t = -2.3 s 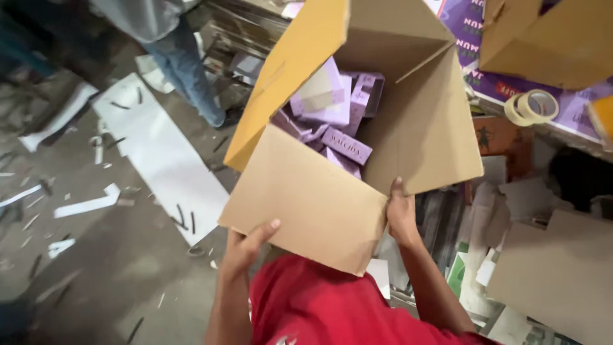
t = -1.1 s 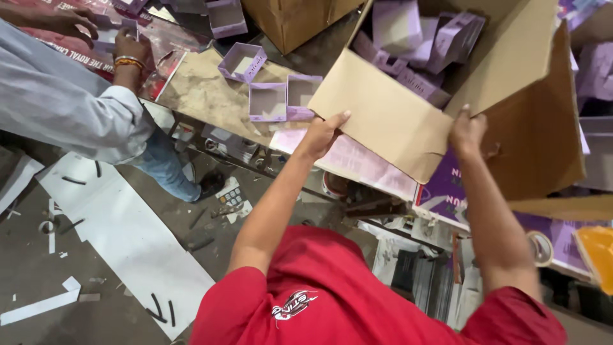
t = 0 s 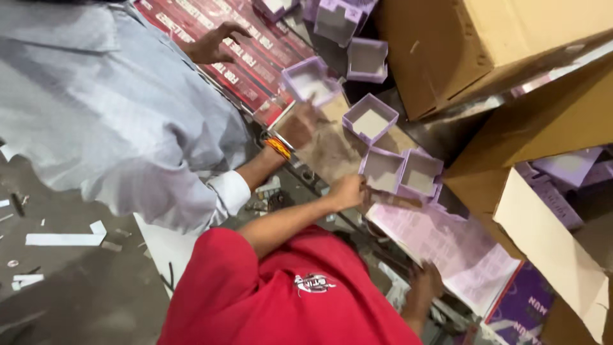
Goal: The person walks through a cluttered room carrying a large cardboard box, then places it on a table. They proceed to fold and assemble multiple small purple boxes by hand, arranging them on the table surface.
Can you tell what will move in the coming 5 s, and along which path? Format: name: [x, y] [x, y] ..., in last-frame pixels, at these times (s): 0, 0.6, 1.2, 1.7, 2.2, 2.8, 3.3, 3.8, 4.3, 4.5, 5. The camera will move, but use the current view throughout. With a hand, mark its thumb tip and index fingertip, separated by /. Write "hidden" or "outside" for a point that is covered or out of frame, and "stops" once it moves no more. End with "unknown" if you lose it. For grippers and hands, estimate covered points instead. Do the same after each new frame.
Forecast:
large open cardboard box: [551, 192] [551, 192] [551, 192] [596, 225] outside outside [608, 251] stops
small purple box tray: hidden hidden hidden hidden hidden [479, 199] [479, 199] [479, 199] [478, 200] [466, 196] [437, 164]
small purple box tray: hidden [441, 197] [443, 197] [450, 204] [450, 204] [450, 204] [450, 204] [446, 215] [410, 174] [400, 145] [396, 149]
small purple box tray: [382, 171] [382, 171] [382, 171] [382, 171] [382, 171] [382, 171] [382, 171] [382, 171] [353, 161] [340, 150] [344, 158]
left hand: [368, 189]/[365, 185] [350, 197]/[350, 188] [371, 209]/[379, 195] [480, 175]/[475, 152] [583, 162]/[573, 172] [585, 234]/[590, 202] [509, 246]/[508, 232] [391, 235]/[401, 216] [365, 192]/[374, 181] [372, 165]/[374, 157] [383, 212]/[395, 199]
right hand: [431, 255]/[435, 252] [427, 196]/[445, 197] [418, 200]/[433, 185] [486, 213]/[478, 209] [540, 229]/[534, 212] [548, 236]/[536, 221] [505, 244]/[494, 237] [429, 208]/[445, 208] [428, 201]/[450, 195] [424, 205]/[426, 198] [417, 184]/[414, 180]

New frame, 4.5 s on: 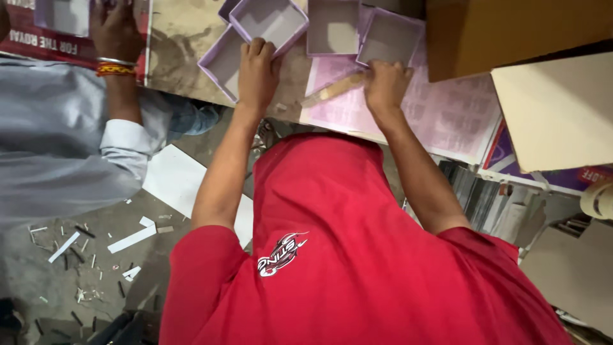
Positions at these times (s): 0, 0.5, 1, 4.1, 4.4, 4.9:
flat wooden folding stick: [333, 89] [320, 87] [306, 85] hidden [487, 168] [469, 108]
small purple box tray: [391, 40] [317, 21] [335, 21] [522, 135] [502, 142] [495, 133]
small purple box tray: [268, 21] [262, 42] stops
small purple box tray: [225, 65] [235, 75] stops
left hand: [280, 59]/[276, 48] [323, 106]/[329, 84] [307, 107]/[296, 90] [181, 17]/[180, 16] [453, 186]/[457, 171] [455, 128]/[482, 104]
right hand: [368, 71]/[368, 61] [339, 53]/[333, 51] [328, 50]/[365, 34] [492, 153]/[485, 147] [471, 154]/[463, 148] [467, 142]/[456, 136]

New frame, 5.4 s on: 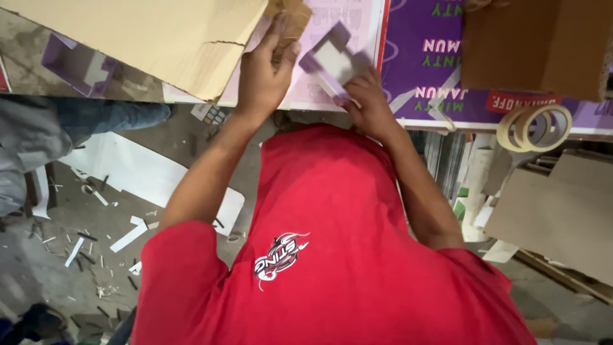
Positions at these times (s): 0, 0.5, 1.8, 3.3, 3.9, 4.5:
flat wooden folding stick: [287, 34] [310, 53] hidden [300, 49] [319, 71] [329, 73]
small purple box tray: [333, 63] [345, 65] [334, 52] [345, 35] [340, 43] [331, 55]
left hand: [299, 49]/[283, 13] [319, 70]/[311, 61] [341, 83]/[343, 72] [308, 63]/[310, 53] [309, 88]/[318, 68] [322, 68]/[336, 44]
right hand: [339, 102]/[338, 91] [372, 62]/[379, 28] [353, 57]/[344, 10] [332, 81]/[344, 67] [342, 84]/[347, 81] [352, 77]/[343, 80]

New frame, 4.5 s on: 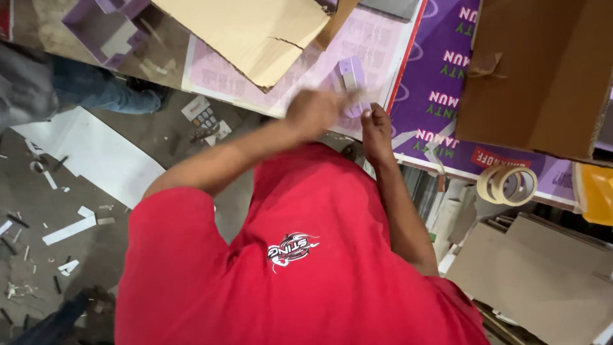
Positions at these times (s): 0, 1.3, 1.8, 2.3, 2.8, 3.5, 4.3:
flat wooden folding stick: [350, 99] hidden hidden [336, 138] [352, 114] [335, 76] [333, 70]
small purple box tray: hidden outside [150, 60] [355, 100] [369, 94] [340, 91] [344, 96]
left hand: [343, 93]/[362, 75] [153, 16]/outside [177, 95]/[174, 93] [321, 126]/[316, 127] [333, 109]/[342, 103] [317, 84]/[323, 71] [314, 83]/[317, 79]

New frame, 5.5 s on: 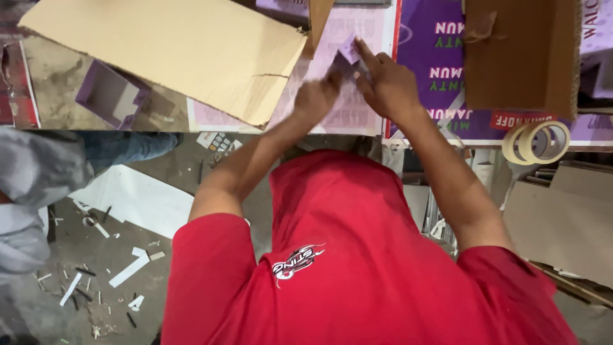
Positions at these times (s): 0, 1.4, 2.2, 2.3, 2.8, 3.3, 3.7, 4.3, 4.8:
flat wooden folding stick: hidden [332, 62] [329, 50] [322, 54] [360, 81] [368, 99] [310, 119] [275, 113] [295, 96]
small purple box tray: [345, 67] [371, 66] [370, 64] [369, 65] [356, 68] [354, 76] [453, 96] hidden hidden
left hand: [338, 80]/[334, 92] [319, 76]/[331, 59] [321, 59]/[334, 37] [318, 59]/[331, 38] [349, 93]/[370, 66] [344, 105]/[355, 89] [309, 121]/[305, 101] [272, 120]/[274, 118] [206, 73]/[205, 75]
right hand: [358, 79]/[359, 38] [350, 107]/[358, 89] [351, 101]/[353, 87] [352, 100]/[353, 89] [371, 87]/[362, 90] [364, 94]/[358, 94] [455, 173]/[458, 158] unknown

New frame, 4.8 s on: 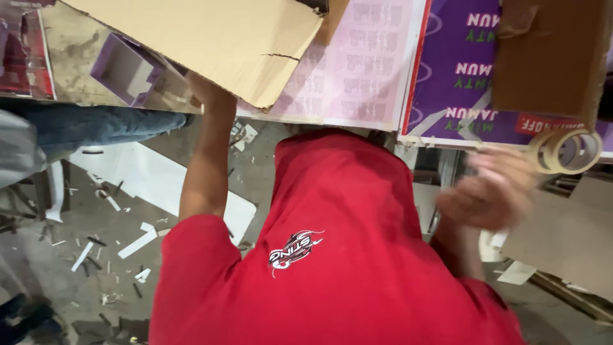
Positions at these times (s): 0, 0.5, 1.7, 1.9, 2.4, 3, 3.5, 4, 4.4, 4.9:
flat wooden folding stick: [311, 84] [337, 66] [373, 68] [376, 64] [372, 75] [366, 89] [364, 41] [369, 86] [373, 88] [363, 33]
small purple box tray: hidden [305, 86] [394, 64] [394, 63] [380, 60] [397, 54] [396, 57] [396, 55] [396, 55] [385, 62]
left hand: [221, 54]/[221, 56] [336, 79]/[333, 70] [367, 79]/[364, 75] [368, 68]/[369, 61] [382, 93]/[380, 88] [356, 91]/[364, 82] [352, 52]/[362, 34] [357, 89]/[372, 76] [363, 90]/[373, 74] [357, 37]/[361, 19]
right hand: [469, 163]/[478, 167] [347, 129]/[359, 92] [404, 76]/[406, 23] [408, 73]/[405, 34] [391, 66]/[388, 18] [414, 54]/[418, 3] [371, 96]/[384, 85] [372, 93]/[387, 83] [370, 93]/[387, 82] [383, 90]/[386, 82]

